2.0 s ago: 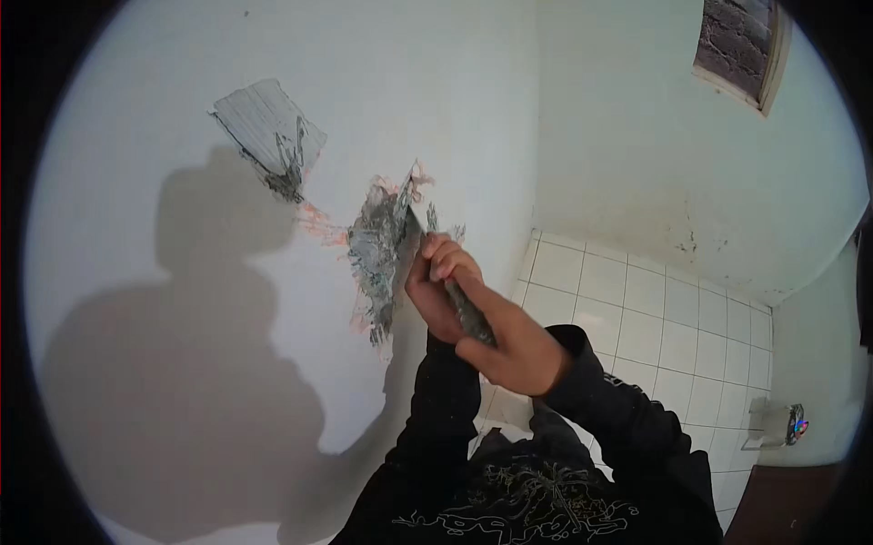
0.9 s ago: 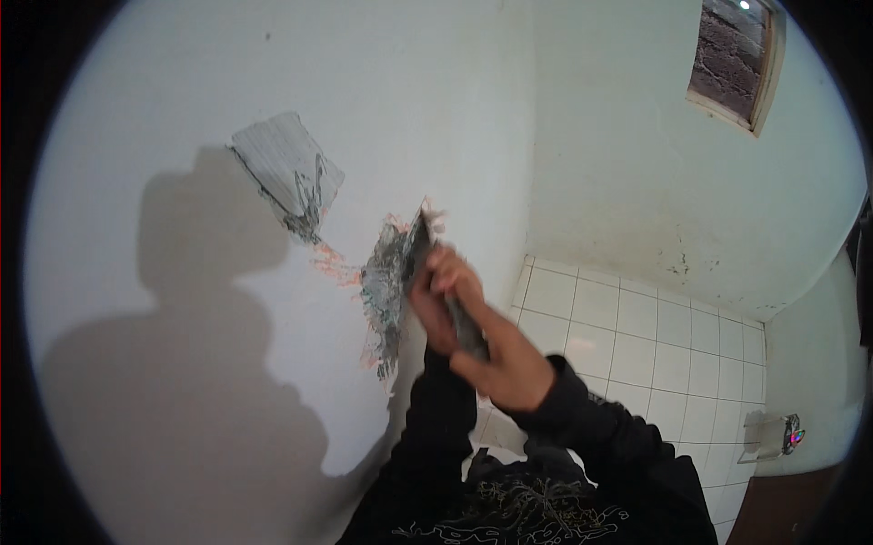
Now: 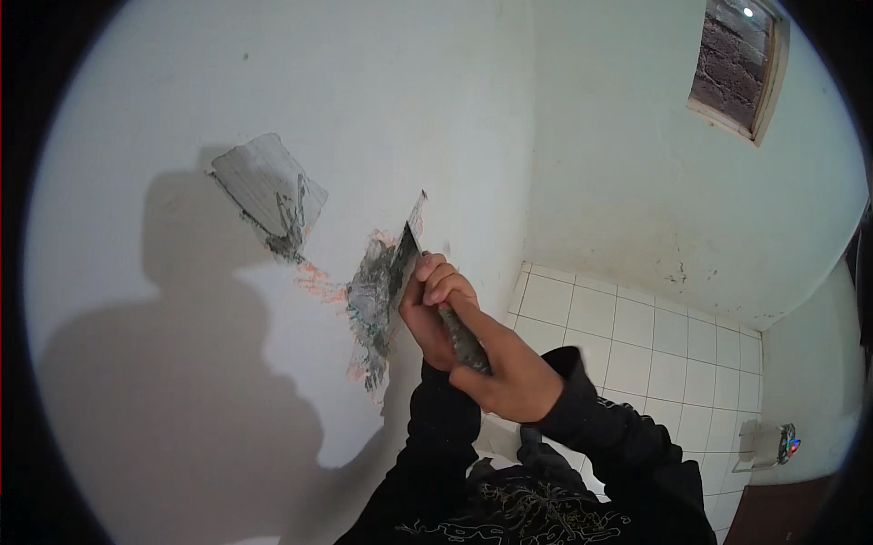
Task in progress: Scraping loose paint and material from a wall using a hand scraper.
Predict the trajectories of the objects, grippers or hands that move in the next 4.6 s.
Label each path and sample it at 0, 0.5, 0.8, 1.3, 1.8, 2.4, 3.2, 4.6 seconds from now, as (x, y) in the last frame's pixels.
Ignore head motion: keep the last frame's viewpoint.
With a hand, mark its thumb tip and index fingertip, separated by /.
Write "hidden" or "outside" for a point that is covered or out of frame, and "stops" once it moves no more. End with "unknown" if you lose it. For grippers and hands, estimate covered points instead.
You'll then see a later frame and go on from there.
metal hand scraper: (435, 298) (448, 231) (453, 223) (448, 233) (456, 209) (456, 222) (476, 181) (519, 362)
left hand: (413, 256)/(417, 269) (433, 195)/(433, 204) (437, 196)/(435, 199) (428, 202)/(429, 207) (441, 181)/(440, 191) (438, 187)/(436, 197) (457, 153)/(455, 159) (508, 346)/(512, 347)
right hand: (457, 350)/(451, 267) (457, 290)/(449, 224) (460, 282)/(459, 218) (461, 296)/(456, 222) (464, 268)/(458, 218) (467, 272)/(460, 200) (484, 220)/(473, 187) (543, 385)/(538, 381)

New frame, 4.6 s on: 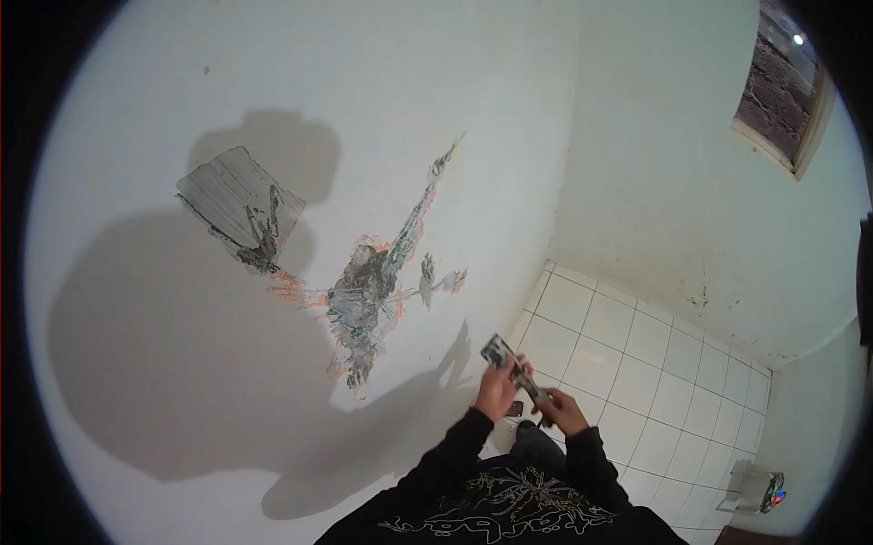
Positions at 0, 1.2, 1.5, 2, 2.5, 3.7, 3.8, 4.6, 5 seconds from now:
metal hand scraper: (518, 375) (459, 309) (451, 309) (451, 309) (437, 310) (444, 320) (444, 320) (435, 307) (432, 307)
left hand: (510, 357)/(514, 358) (435, 310)/(452, 292) (432, 307)/(452, 290) (427, 310)/(447, 291) (412, 308)/(433, 293) (427, 305)/(446, 298) (427, 304)/(446, 297) (417, 291)/(436, 289) (416, 297)/(436, 293)
right hand: (538, 401)/(535, 396) (491, 311)/(494, 306) (487, 309)/(490, 306) (484, 316)/(485, 313) (475, 317)/(476, 316) (472, 325)/(473, 333) (472, 324)/(474, 332) (469, 318)/(467, 324) (469, 319)/(466, 323)

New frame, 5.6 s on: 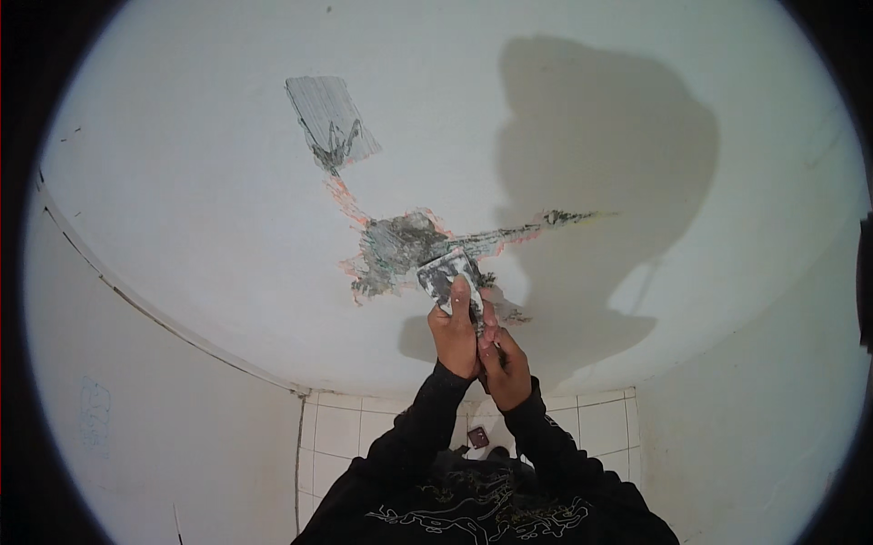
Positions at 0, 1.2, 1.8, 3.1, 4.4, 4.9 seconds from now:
metal hand scraper: (469, 307) (474, 320) (474, 315) (469, 313) (472, 323) (446, 307)
left hand: (461, 289)/(484, 303) (463, 294)/(485, 309) (462, 290)/(485, 304) (462, 290)/(484, 305) (469, 302)/(486, 323) (466, 294)/(457, 317)
right hand: (487, 346)/(484, 346) (488, 352)/(484, 351) (488, 346)/(483, 344) (484, 348)/(482, 347) (479, 356)/(472, 344) (414, 348)/(421, 330)

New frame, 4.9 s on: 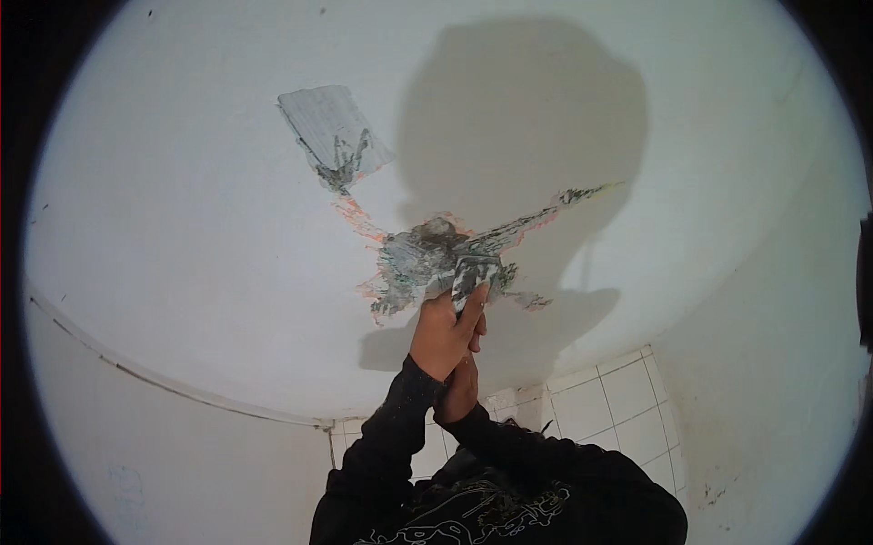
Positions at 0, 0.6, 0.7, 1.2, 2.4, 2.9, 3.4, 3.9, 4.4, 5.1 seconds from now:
metal hand scraper: (464, 309) (467, 310) (475, 302) (457, 339) (477, 329) (482, 326) (482, 326) (500, 321) (497, 317) (495, 333)
left hand: (483, 292)/(478, 316) (480, 299)/(476, 321) (484, 299)/(478, 321) (481, 304)/(477, 325) (502, 299)/(489, 303) (515, 291)/(501, 298) (512, 291)/(498, 300) (522, 290)/(505, 310) (524, 294)/(524, 310) (519, 314)/(530, 322)
right hand: (441, 358)/(441, 338) (462, 354)/(441, 338) (460, 355)/(440, 337) (463, 360)/(433, 367) (476, 350)/(442, 365) (491, 342)/(458, 357) (486, 344)/(452, 359) (504, 348)/(471, 366) (499, 343)/(466, 354) (502, 360)/(469, 370)

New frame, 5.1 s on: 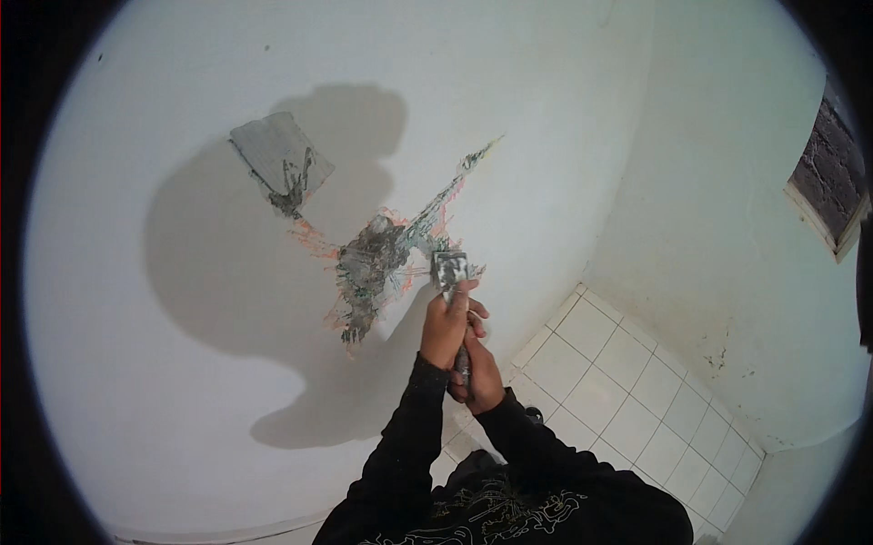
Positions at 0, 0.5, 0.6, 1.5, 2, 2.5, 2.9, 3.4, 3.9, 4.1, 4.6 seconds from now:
metal hand scraper: (456, 311) (459, 258) (468, 253) (464, 288) (478, 277) (484, 288) (482, 285) (488, 276) (471, 279) (464, 279) (457, 283)
left hand: (467, 283)/(478, 288) (474, 233)/(484, 251) (483, 227)/(494, 243) (476, 258)/(487, 268) (486, 251)/(499, 262) (464, 270)/(494, 274) (441, 292)/(485, 269) (446, 292)/(485, 267) (434, 291)/(473, 264) (431, 288)/(463, 262) (430, 287)/(460, 267)
right hand: (473, 329)/(452, 354) (470, 283)/(442, 295) (482, 279)/(453, 290) (478, 309)/(456, 330) (489, 300)/(468, 321) (500, 316)/(489, 324) (524, 301)/(519, 295) (522, 281)/(514, 274) (511, 282)/(501, 276) (504, 282)/(495, 277) (505, 285)/(496, 281)

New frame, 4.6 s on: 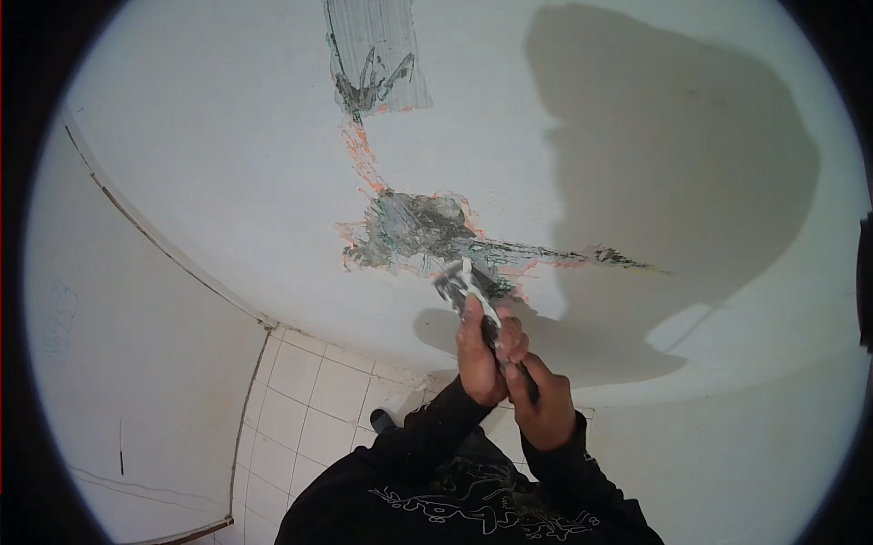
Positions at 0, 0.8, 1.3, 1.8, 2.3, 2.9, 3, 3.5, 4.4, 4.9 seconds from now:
metal hand scraper: (490, 324) (518, 340) (516, 333) (526, 346) (501, 332) (506, 357) (493, 351) (500, 348) (499, 349) (479, 339)
left hand: (467, 301)/(508, 316) (485, 303)/(523, 322) (489, 310)/(526, 327) (492, 315)/(529, 333) (473, 308)/(511, 324) (469, 311)/(502, 315) (458, 309)/(491, 316) (464, 311)/(495, 321) (457, 313)/(486, 342) (451, 308)/(479, 326)
right hand: (516, 375)/(517, 362) (532, 372)/(534, 362) (540, 377)/(546, 363) (534, 381)/(541, 364) (518, 371)/(522, 361) (520, 393)/(521, 380) (514, 388)/(517, 375) (519, 381)/(522, 365) (507, 378)/(510, 362) (504, 376)/(507, 362)

